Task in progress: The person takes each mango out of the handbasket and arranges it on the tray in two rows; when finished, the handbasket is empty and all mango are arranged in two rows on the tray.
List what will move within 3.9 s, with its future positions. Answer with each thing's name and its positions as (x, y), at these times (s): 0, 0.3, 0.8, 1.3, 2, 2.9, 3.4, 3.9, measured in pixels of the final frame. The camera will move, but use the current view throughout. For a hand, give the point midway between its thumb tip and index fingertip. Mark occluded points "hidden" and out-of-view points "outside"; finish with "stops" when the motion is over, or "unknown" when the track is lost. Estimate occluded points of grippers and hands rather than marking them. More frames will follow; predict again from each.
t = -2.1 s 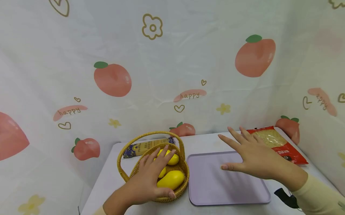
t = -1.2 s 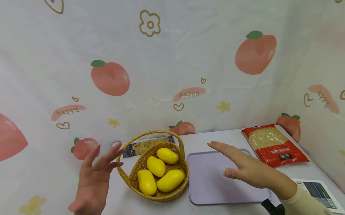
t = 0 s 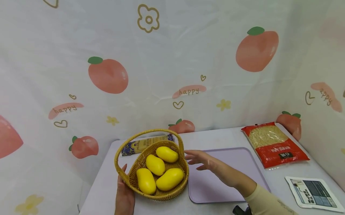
yellow mango: (170, 179) (170, 179) (170, 179) (170, 179) (166, 188) (166, 186) (163, 179) (161, 175)
left hand: (120, 170) (132, 172) (135, 174) stops
right hand: (193, 155) (188, 152) (174, 153) (166, 153) (157, 181) (159, 183) (160, 177) (160, 172)

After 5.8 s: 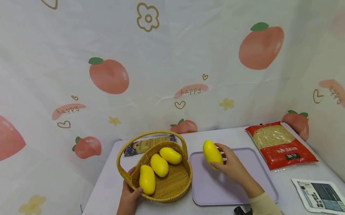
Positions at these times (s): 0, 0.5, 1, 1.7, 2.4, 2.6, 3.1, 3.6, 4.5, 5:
right hand: (211, 155) (215, 160) (215, 160) (218, 161) (218, 161) (217, 158) (218, 151) (221, 146) (215, 149) (201, 158)

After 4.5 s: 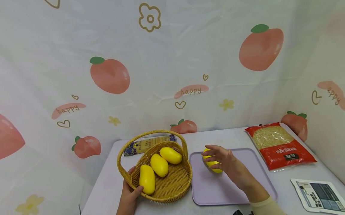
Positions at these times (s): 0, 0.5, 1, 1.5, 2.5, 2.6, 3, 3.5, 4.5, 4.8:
right hand: (215, 148) (201, 158) (191, 162) (180, 156) (162, 152) (160, 153) (155, 157) (151, 171) (154, 173) (155, 173)

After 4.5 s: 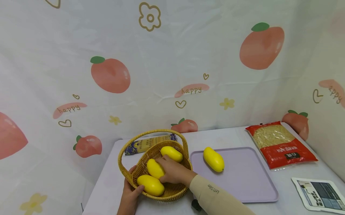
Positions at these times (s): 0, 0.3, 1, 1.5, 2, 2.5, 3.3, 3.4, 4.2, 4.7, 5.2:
yellow mango: (156, 169) (156, 169) (155, 166) (156, 165) (163, 165) (176, 171) (199, 167) (202, 166) (222, 152) (231, 149) (235, 153)
right hand: (155, 172) (156, 172) (154, 168) (154, 166) (163, 167) (176, 173) (199, 170) (202, 169) (223, 154) (232, 150) (236, 155)

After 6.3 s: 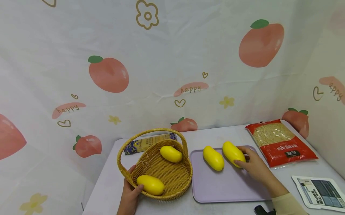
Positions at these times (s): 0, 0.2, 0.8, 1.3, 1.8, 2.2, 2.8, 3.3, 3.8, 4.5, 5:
right hand: (235, 155) (235, 155) (238, 150) (244, 144) (242, 142) (236, 144) (223, 152) (209, 160) (189, 168) (174, 165) (160, 162)

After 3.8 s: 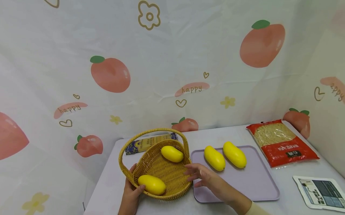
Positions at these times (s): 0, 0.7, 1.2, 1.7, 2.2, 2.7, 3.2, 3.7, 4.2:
yellow mango: (152, 185) (152, 185) (152, 185) (152, 185) (155, 185) (155, 185) (155, 180) (154, 171) (159, 167)
right hand: (190, 167) (175, 165) (161, 162) (151, 169) (151, 184) (152, 186) (152, 181) (153, 170) (160, 167)

